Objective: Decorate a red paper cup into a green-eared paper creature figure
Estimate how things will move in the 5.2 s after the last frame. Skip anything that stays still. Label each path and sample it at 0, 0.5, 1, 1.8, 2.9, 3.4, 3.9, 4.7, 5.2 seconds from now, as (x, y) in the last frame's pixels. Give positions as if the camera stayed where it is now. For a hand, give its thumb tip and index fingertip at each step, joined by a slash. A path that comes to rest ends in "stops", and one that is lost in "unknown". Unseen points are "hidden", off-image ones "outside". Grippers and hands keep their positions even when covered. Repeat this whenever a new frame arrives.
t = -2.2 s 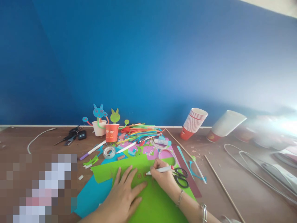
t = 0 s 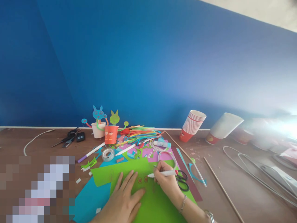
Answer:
white marker with red end: (163, 174) (160, 175) (159, 175) (160, 175) (161, 178) (159, 178) stops
left hand: (136, 201)/(144, 191) (136, 200)/(144, 190) (135, 199)/(144, 189) (135, 200)/(144, 190) (136, 201)/(141, 189) (132, 199)/(141, 192) (133, 200)/(142, 192) (130, 201)/(144, 191) (130, 200)/(144, 192)
right hand: (153, 170)/(158, 175) (152, 172)/(156, 176) (152, 172)/(156, 177) (153, 174)/(156, 177) (149, 175)/(155, 178) (149, 175)/(154, 180) stops

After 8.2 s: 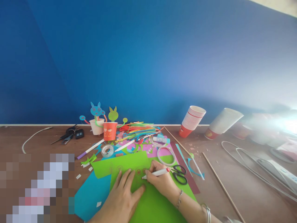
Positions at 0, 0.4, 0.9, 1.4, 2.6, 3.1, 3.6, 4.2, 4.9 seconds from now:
white marker with red end: (156, 173) (156, 173) (156, 173) (157, 173) (156, 173) (157, 173) (157, 172) (157, 173) (159, 168)
right hand: (146, 171)/(152, 174) (146, 171)/(152, 175) (146, 171)/(151, 175) (148, 171)/(153, 174) (148, 170)/(153, 175) (149, 172)/(154, 175) (149, 171)/(154, 175) (149, 171)/(154, 175) (150, 165)/(154, 170)

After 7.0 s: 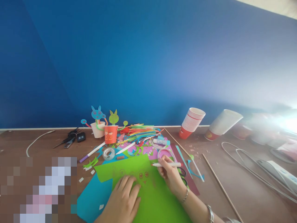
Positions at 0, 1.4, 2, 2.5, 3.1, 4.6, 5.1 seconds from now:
white marker with red end: (167, 165) (154, 167) (154, 167) (154, 166) (153, 166) (155, 168) (156, 167)
left hand: (137, 195)/(140, 188) (134, 210)/(142, 196) (136, 211)/(143, 194) (136, 212)/(142, 195) (136, 212)/(143, 194) (134, 210)/(140, 197) (134, 211)/(140, 197)
right hand: (158, 159)/(163, 166) (146, 166)/(151, 169) (146, 166)/(149, 169) (145, 165)/(149, 168) (144, 165)/(148, 168) (146, 168)/(152, 171) (147, 165)/(152, 169)

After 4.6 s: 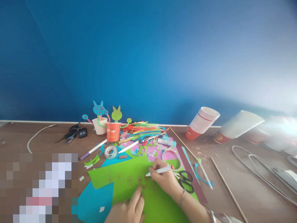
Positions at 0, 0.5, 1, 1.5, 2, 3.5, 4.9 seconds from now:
white marker with red end: (160, 171) (161, 170) (160, 170) (161, 171) (161, 171) (153, 173) (153, 176)
left hand: (135, 212)/(142, 199) (135, 213)/(142, 198) (136, 212)/(142, 198) (136, 213)/(142, 198) (135, 212)/(142, 199) (132, 204)/(135, 187) (133, 204)/(134, 187)
right hand: (150, 169)/(156, 173) (151, 166)/(156, 171) (151, 168)/(156, 172) (153, 169)/(157, 173) (154, 170)/(158, 173) (143, 169)/(149, 174) (144, 173)/(150, 177)

